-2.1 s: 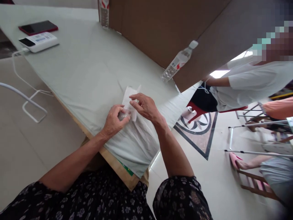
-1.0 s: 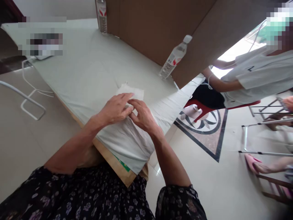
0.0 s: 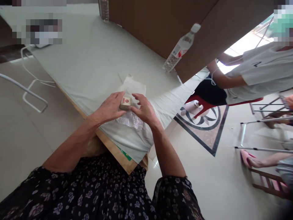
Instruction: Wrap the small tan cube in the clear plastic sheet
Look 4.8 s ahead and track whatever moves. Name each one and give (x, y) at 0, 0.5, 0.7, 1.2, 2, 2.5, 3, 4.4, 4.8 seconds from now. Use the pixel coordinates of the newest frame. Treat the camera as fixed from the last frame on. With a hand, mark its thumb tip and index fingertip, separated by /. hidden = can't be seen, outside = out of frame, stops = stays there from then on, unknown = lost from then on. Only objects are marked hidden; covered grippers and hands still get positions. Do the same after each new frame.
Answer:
small tan cube: (126, 103) (156, 99) (157, 98) (157, 98) (157, 98) (125, 104) (125, 104) (125, 102) (125, 106)
clear plastic sheet: (131, 103) (125, 100) (125, 100) (125, 100) (125, 100) (125, 100) (125, 100) (124, 93) (126, 95)
left hand: (123, 110)/(126, 95) (123, 116)/(121, 98) (124, 116)/(122, 99) (123, 116)/(121, 99) (125, 116)/(123, 96) (120, 114)/(121, 94) (116, 111)/(120, 94) (123, 103)/(120, 104) (124, 101)/(120, 103)
right hand: (128, 107)/(129, 96) (155, 101)/(160, 92) (154, 101)/(159, 92) unknown

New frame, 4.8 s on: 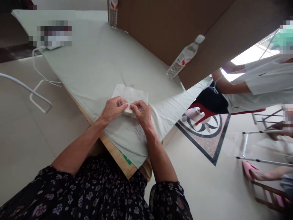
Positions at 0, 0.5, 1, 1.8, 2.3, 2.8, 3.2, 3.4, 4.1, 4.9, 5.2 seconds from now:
clear plastic sheet: (130, 99) (132, 100) (130, 101) (131, 100) (132, 99) (136, 101) (137, 101) (136, 104) (137, 102) (136, 100) (134, 99)
left hand: (127, 105)/(123, 107) (127, 105)/(124, 107) (117, 105)/(116, 100) (115, 104)/(111, 102) (117, 105)/(115, 106) (124, 107)/(127, 107) (126, 110)/(129, 111) (127, 110)/(129, 109) (129, 111)/(131, 111) (130, 112)/(133, 110) (130, 110)/(134, 106)
right hand: (131, 104)/(131, 108) (134, 109)/(131, 108) (123, 111)/(121, 108) (122, 110)/(122, 108) (122, 110)/(122, 107) (128, 112)/(125, 110) (134, 114)/(129, 111) (147, 114)/(151, 109) (139, 108)/(148, 97) (138, 107)/(147, 98) (133, 105)/(141, 95)

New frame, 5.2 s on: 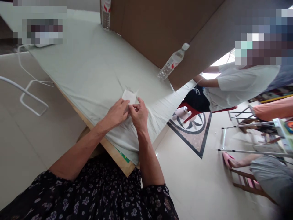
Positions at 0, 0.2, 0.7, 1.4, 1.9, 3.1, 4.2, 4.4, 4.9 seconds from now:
clear plastic sheet: (130, 98) (129, 97) (129, 100) (128, 100) (128, 99) (126, 111) (127, 107) (126, 108) (126, 110)
left hand: (126, 110)/(130, 105) (125, 111)/(128, 98) (126, 110)/(125, 109) (126, 111)/(127, 108) (127, 111)/(129, 106) (122, 116)/(124, 105) (127, 111)/(129, 103) (126, 110)/(128, 102) (126, 108)/(125, 100)
right hand: (129, 104)/(136, 95) (128, 107)/(128, 98) (135, 103)/(135, 96) (126, 97)/(129, 98) (125, 95)/(129, 98) (128, 113)/(124, 107) (128, 107)/(128, 106) (128, 107)/(127, 108) (128, 102)/(127, 106)

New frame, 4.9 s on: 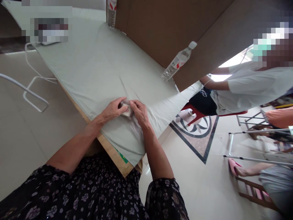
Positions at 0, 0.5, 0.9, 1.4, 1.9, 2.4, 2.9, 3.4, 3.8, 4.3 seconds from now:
left hand: (127, 107)/(127, 99) (126, 103)/(128, 101) (124, 101)/(128, 101) (120, 98)/(122, 95) (122, 112)/(124, 94) (122, 111)/(123, 93) (122, 111)/(124, 94) (122, 110)/(125, 95) stops
right hand: (129, 101)/(128, 105) (129, 101)/(127, 101) (126, 111)/(123, 110) (134, 108)/(139, 98) (123, 114)/(131, 97) (125, 114)/(134, 98) (123, 113)/(131, 98) (130, 109)/(131, 104) (129, 106)/(127, 106) (132, 100)/(130, 103)

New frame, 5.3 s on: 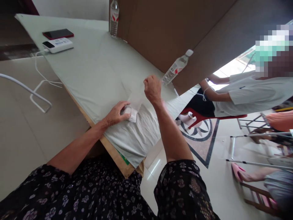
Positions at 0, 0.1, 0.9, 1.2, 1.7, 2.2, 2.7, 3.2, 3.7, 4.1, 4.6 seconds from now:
small tan cube: (129, 112) (129, 112) (130, 114) (130, 112) (130, 112) (130, 112) (130, 112) (150, 108) (159, 113) stops
left hand: (129, 115)/(131, 104) (130, 115)/(131, 105) (125, 108)/(122, 109) (116, 103)/(115, 105) (114, 104)/(114, 98) (122, 105)/(122, 98) (123, 119)/(122, 113) (124, 118)/(121, 112) (123, 113)/(124, 107) (122, 122)/(123, 111) (126, 108)/(128, 103)
right hand: (145, 80)/(143, 83) (150, 82)/(147, 85) (145, 104)/(145, 110) (147, 104)/(147, 109) (151, 106)/(150, 107) (137, 111)/(136, 107) (136, 125)/(133, 123) (146, 111)/(150, 103) (143, 111)/(144, 103) (134, 110)/(136, 104) (132, 108)/(133, 101)

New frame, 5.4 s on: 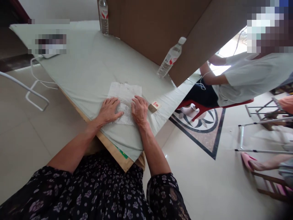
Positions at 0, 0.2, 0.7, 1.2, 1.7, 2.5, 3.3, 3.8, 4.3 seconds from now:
small tan cube: (154, 107) (155, 105) (138, 101) (126, 104) (126, 104) (125, 104) (126, 107) stops
clear plastic sheet: (125, 103) (125, 103) (125, 103) (125, 103) (125, 103) (125, 95) (125, 97) stops
left hand: (121, 113)/(122, 102) (120, 111)/(120, 99) (115, 110)/(118, 97) (115, 110)/(118, 98) (113, 109)/(117, 98) (122, 105)/(120, 103) (123, 104)/(119, 105) stops
right hand: (133, 103)/(131, 99) (149, 104)/(155, 96) (138, 106)/(142, 96) (126, 109)/(127, 100) (128, 113)/(130, 101) (128, 104)/(127, 103) (129, 104)/(130, 106) stops

